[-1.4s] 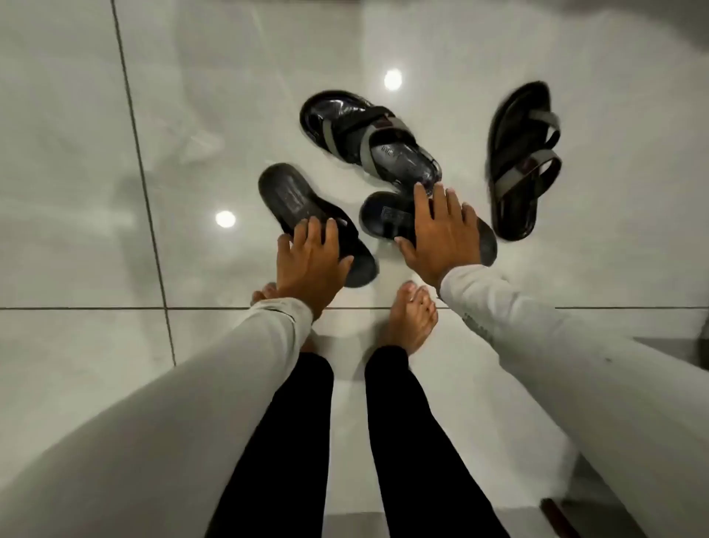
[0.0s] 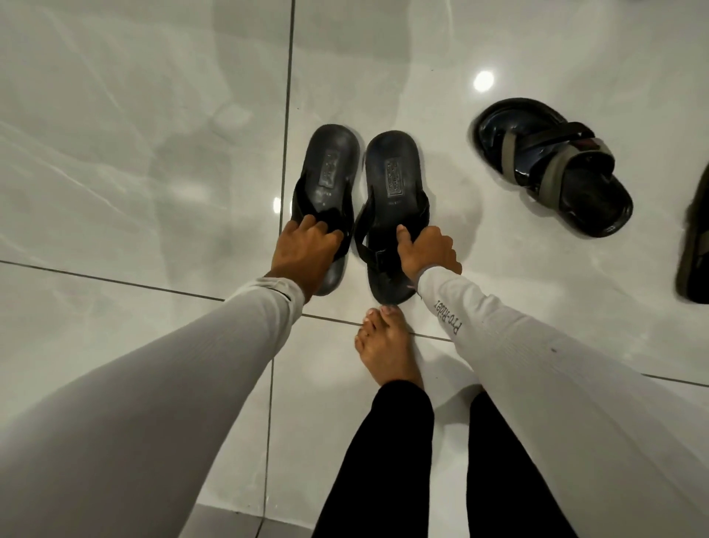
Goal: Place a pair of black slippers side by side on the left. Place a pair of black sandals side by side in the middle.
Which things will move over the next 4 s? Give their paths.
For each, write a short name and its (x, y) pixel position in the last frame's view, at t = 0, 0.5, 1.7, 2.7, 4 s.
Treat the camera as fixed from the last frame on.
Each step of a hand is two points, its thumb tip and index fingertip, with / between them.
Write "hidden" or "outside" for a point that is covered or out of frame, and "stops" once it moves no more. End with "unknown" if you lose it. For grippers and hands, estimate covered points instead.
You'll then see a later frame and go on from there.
black sandal with grey straps: (553, 165) (553, 165) (551, 176) (576, 240) outside
black sandal with grey straps: (698, 238) (698, 238) (672, 247) (626, 243) outside
left hand: (327, 257)/(334, 230) (326, 263)/(327, 243) (560, 219)/(545, 199) (572, 268)/(585, 237) outside
right hand: (403, 224)/(419, 240) (425, 225)/(445, 244) outside/(705, 279) (646, 283)/(675, 240) outside

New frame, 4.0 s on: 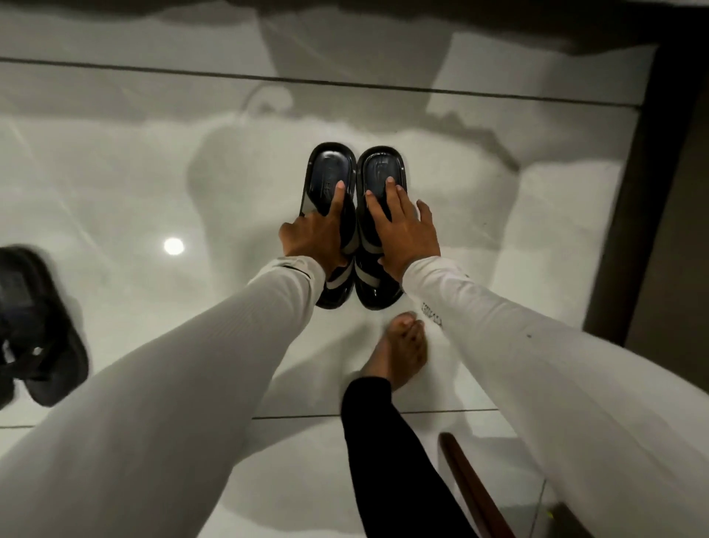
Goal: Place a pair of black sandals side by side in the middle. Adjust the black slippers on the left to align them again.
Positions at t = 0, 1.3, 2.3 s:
black flip-flop slipper: (40, 324) (40, 324) (57, 264)
black sandal with grey straps: (329, 222) (346, 212) (346, 212)
black sandal with grey straps: (381, 225) (402, 221) (402, 221)
left hand: (350, 256)/(339, 179) (46, 378)/(19, 299) outside
right hand: (383, 258)/(374, 188) (167, 322)/(134, 241) (58, 308)/(37, 259)

